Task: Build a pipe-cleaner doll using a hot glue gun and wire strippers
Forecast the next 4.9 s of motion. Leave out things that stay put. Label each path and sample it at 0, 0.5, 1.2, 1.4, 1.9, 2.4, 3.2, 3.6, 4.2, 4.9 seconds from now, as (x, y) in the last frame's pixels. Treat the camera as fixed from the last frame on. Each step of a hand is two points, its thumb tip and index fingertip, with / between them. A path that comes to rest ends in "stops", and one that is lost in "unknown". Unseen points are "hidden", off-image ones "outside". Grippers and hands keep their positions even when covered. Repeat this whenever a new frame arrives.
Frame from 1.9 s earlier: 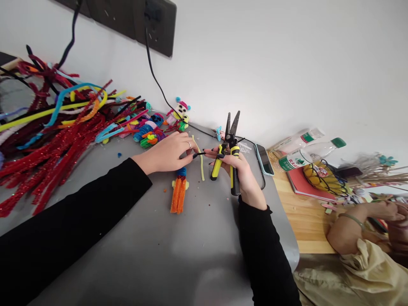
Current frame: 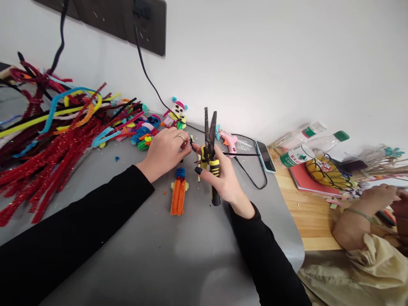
yellow and black wire strippers: (210, 154) (213, 152) (218, 149) (218, 149) (245, 149) (206, 158) (204, 160) (204, 160) (205, 162) (225, 149)
long black pipe cleaner: (231, 154) (232, 155) (227, 133) (226, 129) (241, 111) (210, 41) (214, 69) (217, 70) (220, 77) (187, 109)
left hand: (186, 141)/(186, 148) (186, 140)/(188, 143) (202, 146)/(192, 152) (204, 150)/(193, 155) (199, 137)/(192, 141) (190, 126)/(185, 128) (196, 132)/(188, 140) (195, 133)/(187, 141) (196, 135)/(189, 142) (186, 144)/(182, 147)
right hand: (198, 171)/(196, 151) (200, 169)/(199, 149) (208, 168)/(206, 147) (208, 168)/(206, 146) (224, 158)/(233, 138) (200, 172)/(200, 158) (199, 176)/(198, 165) (200, 177)/(197, 167) (201, 178)/(200, 171) (216, 163)/(213, 146)

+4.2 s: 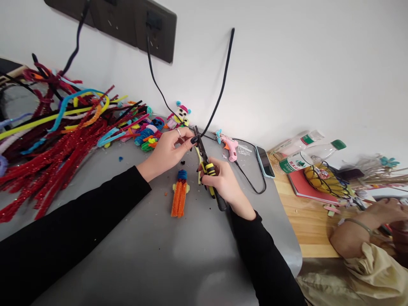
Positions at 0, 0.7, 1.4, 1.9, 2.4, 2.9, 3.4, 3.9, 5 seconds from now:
yellow and black wire strippers: (207, 165) (226, 153) (229, 155) (229, 154) (220, 154) (225, 153) stops
long black pipe cleaner: (224, 85) (191, 114) (191, 114) (182, 120) (201, 128) (227, 126) (239, 125) (246, 116) (242, 112)
small black pipe-cleaner piece: hidden (188, 148) (184, 158) stops
left hand: (199, 138)/(192, 145) (188, 147)/(184, 150) (182, 151)/(179, 156) (183, 138)/(196, 137) (197, 143)/(201, 148) (194, 146)/(206, 137) (194, 149)/(193, 156) (193, 151)/(187, 157) (196, 145)/(195, 148)
right hand: (202, 181)/(202, 174) (218, 166)/(214, 150) (223, 162)/(215, 151) (224, 157)/(220, 146) (215, 171)/(205, 152) (220, 162)/(214, 146) (218, 164)/(219, 143) (217, 168)/(215, 146) (215, 170)/(210, 143)

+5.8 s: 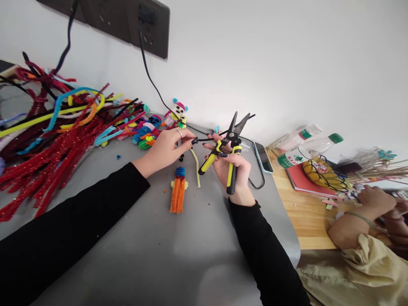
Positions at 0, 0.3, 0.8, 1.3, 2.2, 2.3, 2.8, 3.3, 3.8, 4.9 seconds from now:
yellow and black wire strippers: (228, 148) (227, 147) (208, 156) (204, 161) (203, 161) (204, 161) (205, 161) (223, 150) (221, 157) (207, 169)
long black pipe cleaner: (222, 133) (219, 135) (229, 110) (225, 140) (214, 141) (214, 141) (215, 144) (204, 140) stops
small black pipe-cleaner piece: hidden hidden hidden hidden hidden hidden hidden (189, 134) (180, 129) (201, 151)
left hand: (194, 141)/(194, 143) (191, 140)/(191, 145) (183, 115)/(181, 131) (194, 127)/(186, 141) (194, 133)/(185, 148) (193, 133)/(185, 148) (195, 134)/(188, 147) (194, 133)/(188, 140) (179, 130)/(175, 139) (208, 151)/(192, 165)
right hand: (223, 157)/(214, 138) (219, 158)/(214, 137) (201, 170)/(195, 154) (194, 172)/(191, 155) (196, 174)/(189, 158) (198, 174)/(190, 159) (200, 174)/(191, 162) (218, 155)/(212, 143) (212, 163)/(213, 150) (202, 158)/(200, 156)

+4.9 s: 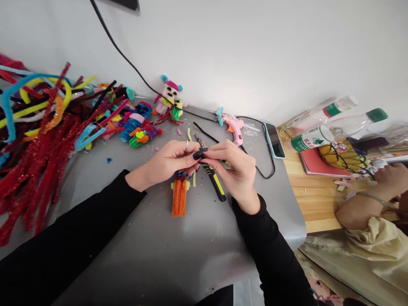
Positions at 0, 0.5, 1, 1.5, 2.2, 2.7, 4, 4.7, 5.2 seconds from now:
pink hot glue gun: (233, 125) (233, 125) (232, 124) (241, 117) (209, 136) (205, 138) stops
small black pipe-cleaner piece: (202, 152) (200, 152) (182, 131) hidden hidden hidden hidden hidden hidden
left hand: (211, 157)/(193, 169) (209, 155)/(193, 167) (180, 135)/(177, 145) (179, 141)/(174, 148) (180, 145)/(173, 149) (179, 145)/(177, 150) stops
right hand: (203, 160)/(201, 159) (200, 158)/(201, 158) (229, 131)/(238, 131) (235, 131)/(248, 125) (212, 148)/(213, 132) (210, 148)/(208, 132) stops

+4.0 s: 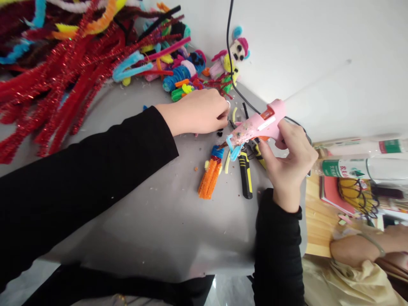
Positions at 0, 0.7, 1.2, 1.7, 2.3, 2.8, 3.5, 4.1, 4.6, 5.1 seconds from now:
pink hot glue gun: (261, 124) (262, 124) (262, 125) (263, 125) (286, 128) (271, 130) stops
right hand: (258, 139)/(267, 121) (258, 140)/(268, 123) (259, 140)/(267, 122) (260, 140)/(269, 121) (272, 143)/(289, 126) (267, 143)/(277, 127) stops

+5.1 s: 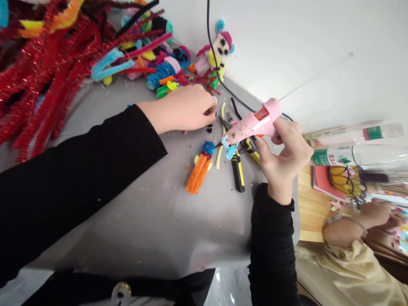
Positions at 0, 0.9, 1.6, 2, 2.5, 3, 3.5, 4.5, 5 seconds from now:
pink hot glue gun: (256, 122) (256, 123) (262, 123) (256, 124) (255, 124) (255, 124) (257, 125) (288, 121) (276, 113)
left hand: (211, 119)/(207, 124) (211, 119)/(206, 125) (209, 119)/(206, 123) (209, 119)/(206, 123) (209, 119)/(207, 123) (209, 119)/(206, 122) (211, 120)/(206, 123) (209, 118)/(205, 124) (219, 109)/(209, 117)
right hand: (254, 138)/(263, 120) (254, 137)/(262, 121) (256, 138)/(268, 123) (253, 139)/(261, 122) (254, 139)/(261, 121) (253, 140)/(261, 123) (255, 136)/(261, 123) (273, 137)/(289, 124) (271, 117)/(275, 122)

